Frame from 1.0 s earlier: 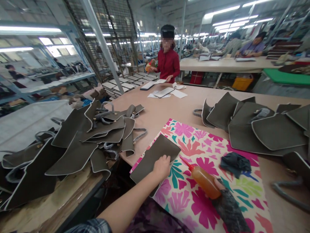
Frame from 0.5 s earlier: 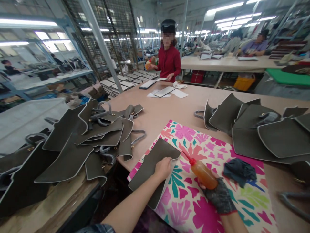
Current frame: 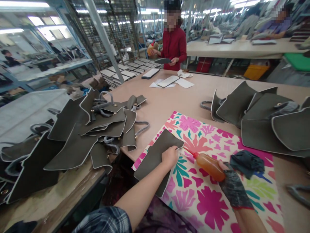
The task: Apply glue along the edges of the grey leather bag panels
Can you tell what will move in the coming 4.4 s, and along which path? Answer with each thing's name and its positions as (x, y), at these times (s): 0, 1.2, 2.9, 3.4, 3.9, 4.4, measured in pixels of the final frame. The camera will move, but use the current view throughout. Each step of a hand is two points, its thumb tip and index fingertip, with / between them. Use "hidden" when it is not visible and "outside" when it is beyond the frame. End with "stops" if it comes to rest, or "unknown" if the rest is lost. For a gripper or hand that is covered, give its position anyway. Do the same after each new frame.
amber glue bottle with red nozzle: hidden (202, 164) (198, 194) (197, 201) (199, 205) (236, 203)
left hand: (176, 150)/(178, 148) (177, 150)/(178, 148) (177, 151)/(178, 148) (177, 151)/(178, 148) (178, 150)/(178, 148) (176, 162)/(179, 160)

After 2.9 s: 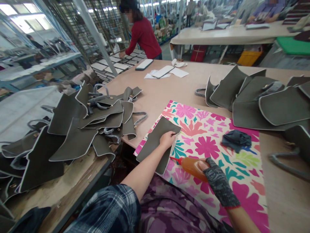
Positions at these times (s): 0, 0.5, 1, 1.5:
amber glue bottle with red nozzle: (194, 168) (193, 173) (195, 177) (226, 172)
left hand: (175, 136)/(175, 134) (174, 136)/(175, 134) (176, 136)/(176, 134) (174, 146)/(177, 144)
right hand: (200, 162)/(200, 163) (200, 166)/(200, 167) (203, 170)/(201, 172) (230, 165)/(214, 164)

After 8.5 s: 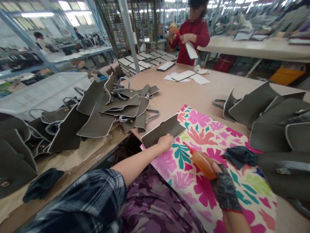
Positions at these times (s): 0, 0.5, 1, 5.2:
grey leather bag panel: (163, 132) (163, 136) (163, 137) (162, 140)
amber glue bottle with red nozzle: (204, 164) (198, 150) (200, 145) hidden
left hand: (170, 143)/(172, 141) (169, 144)/(175, 142) (169, 144)/(174, 141) (162, 131)/(162, 129)
right hand: (213, 163)/(209, 159) (205, 148)/(205, 148) (206, 143)/(208, 144) unknown

